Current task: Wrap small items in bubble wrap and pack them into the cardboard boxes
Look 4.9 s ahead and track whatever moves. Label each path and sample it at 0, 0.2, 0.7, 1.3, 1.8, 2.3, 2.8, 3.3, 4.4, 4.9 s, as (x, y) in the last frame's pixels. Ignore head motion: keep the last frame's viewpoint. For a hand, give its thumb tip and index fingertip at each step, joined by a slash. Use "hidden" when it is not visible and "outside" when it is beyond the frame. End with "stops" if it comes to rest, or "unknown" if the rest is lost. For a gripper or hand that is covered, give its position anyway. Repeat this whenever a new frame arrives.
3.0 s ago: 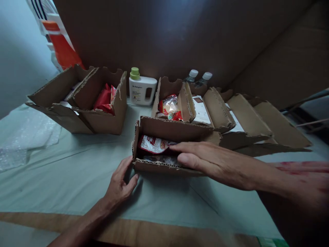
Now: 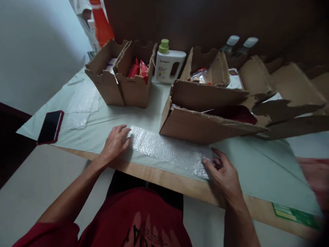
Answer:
bubble wrap strip: (169, 151) (169, 151) (149, 160) (144, 136) (144, 136) (144, 136) (144, 133) (145, 143) (147, 162) (280, 141)
left hand: (127, 138)/(130, 132) (131, 132)/(129, 127) (133, 115)/(135, 114) (133, 162)/(138, 149) (133, 143)/(137, 133) (135, 156)/(141, 143) (138, 150)/(142, 141) (136, 150)/(140, 141) (145, 164)/(141, 145) (176, 127)/(191, 100)
right hand: (204, 158)/(209, 149) (206, 157)/(210, 149) (168, 189)/(159, 180) (158, 162)/(150, 152) (154, 160)/(145, 152) (150, 152)/(143, 147) (150, 157)/(144, 151) (149, 161)/(145, 151) (154, 170)/(154, 152) (294, 160)/(297, 146)

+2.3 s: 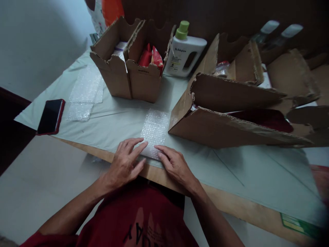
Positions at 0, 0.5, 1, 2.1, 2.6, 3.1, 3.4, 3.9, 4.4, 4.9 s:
cardboard box with maroon and white pouch: (231, 115) (231, 115) (231, 115) (231, 115) (231, 115) (229, 120) (230, 119) (225, 119) (166, 140) (195, 154)
bubble wrap strip: (153, 136) (154, 132) (154, 143) (162, 166) outside (244, 126) (220, 125) (199, 140) (174, 158) (197, 177)
left hand: (142, 157)/(150, 143) (145, 149)/(150, 140) (143, 149)/(148, 140) (154, 167)/(149, 144) (198, 131)/(228, 101) (193, 129)/(209, 131) (195, 128)/(208, 130) (189, 137)/(180, 107) (144, 161)/(135, 142) (156, 167)/(146, 140)
right hand: (159, 153)/(151, 146) (157, 157)/(152, 150) (156, 161)/(153, 151) (162, 173)/(163, 154) outside (251, 132)/(248, 128) (228, 129)/(231, 130) (266, 153)/(268, 141) unknown

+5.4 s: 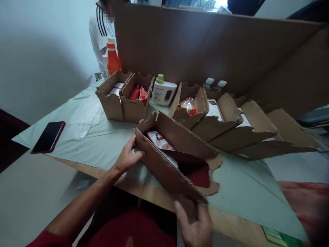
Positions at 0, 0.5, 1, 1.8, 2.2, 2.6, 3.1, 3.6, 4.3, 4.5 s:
cardboard box with maroon and white pouch: (175, 158) (166, 145) (169, 132) (161, 107) (165, 103) (164, 97) stops
cardboard box with red snack bags: (137, 97) (137, 97) (137, 97) (137, 97) (137, 97) (137, 97) (134, 116) (168, 158) (184, 133) (184, 132)
bubble wrap strip: (170, 160) (153, 144) (160, 132) (158, 99) stops
left hand: (144, 152)/(145, 134) (151, 165)/(140, 139) (155, 161)/(151, 130) (146, 129)/(144, 126) (158, 130)/(159, 123) (141, 155)/(145, 151) (102, 155)/(105, 152) (129, 163)/(128, 147) (150, 151)/(150, 136) (126, 152)/(128, 142)
right hand: (181, 199)/(188, 189) (177, 169)/(175, 165) (171, 160)/(172, 157) (165, 149)/(163, 142) (164, 151)/(161, 144) (154, 125)/(151, 113) (146, 133)/(140, 132) (199, 193)/(204, 173) (190, 163)/(192, 156) (190, 168)/(194, 162)

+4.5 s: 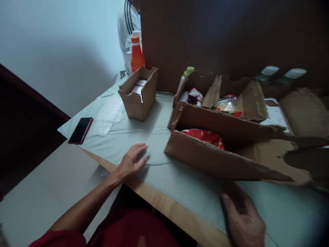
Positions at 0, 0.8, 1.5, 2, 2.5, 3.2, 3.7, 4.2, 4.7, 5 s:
bubble wrap strip: (104, 121) (113, 131) (181, 183) (178, 179) (177, 178) (145, 171) (144, 155) (146, 148) (144, 160) (143, 158)
left hand: (143, 156)/(146, 145) (121, 144)/(122, 145) (152, 177)/(157, 173) (153, 166)/(157, 165) (139, 156)/(137, 152) (144, 134)/(149, 119) (131, 175)/(137, 161) (138, 153)/(139, 138) (133, 171)/(137, 160) (134, 174)/(138, 163)

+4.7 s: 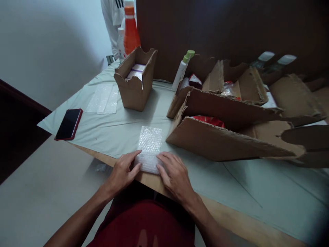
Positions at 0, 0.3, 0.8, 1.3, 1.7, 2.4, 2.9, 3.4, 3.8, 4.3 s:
bubble wrap strip: (150, 151) (148, 149) (151, 152) (150, 169) (164, 184) outside (235, 134) (240, 137) (242, 138) (246, 140)
left hand: (138, 163)/(141, 152) (139, 166)/(143, 154) (139, 155)/(141, 147) (150, 175)/(152, 160) (156, 187)/(160, 167) (188, 135)/(206, 116) (189, 130)/(195, 132) (188, 132)/(193, 133) (190, 132)/(194, 132) (183, 147)/(174, 118)
right hand: (159, 165)/(154, 160) (154, 170)/(148, 164) (153, 168)/(149, 159) (158, 176)/(154, 170) (168, 190)/(167, 176) (327, 134)/outside (242, 130)/(242, 133) (246, 131)/(246, 127) (235, 132)/(232, 134) (268, 169)/(271, 159)

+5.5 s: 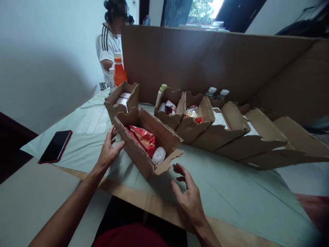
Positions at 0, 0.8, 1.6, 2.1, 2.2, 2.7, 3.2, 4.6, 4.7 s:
cardboard box with red snack bags: (145, 143) (146, 137) (143, 110) (143, 106) stops
cardboard box with white and purple packs: (122, 102) (122, 102) (122, 102) (122, 102) (123, 104) (121, 131) (124, 147) (185, 137) (184, 137)
bubble wrap strip: (159, 156) (147, 153) hidden hidden hidden hidden hidden hidden hidden
left hand: (124, 143)/(116, 127) (135, 163)/(134, 146) (141, 135)/(142, 132) (118, 111)/(120, 99) (116, 109)/(118, 105) (137, 148)/(136, 151) (96, 139)/(102, 134) (94, 125)/(90, 123) (93, 125)/(89, 123)
right hand: (171, 179)/(173, 165) (157, 161)/(155, 156) (153, 159)/(149, 154) (152, 159)/(148, 155) (153, 159)/(148, 155) (152, 156)/(149, 153) (142, 181)/(151, 156) (185, 161)/(187, 158) (185, 161)/(187, 159)

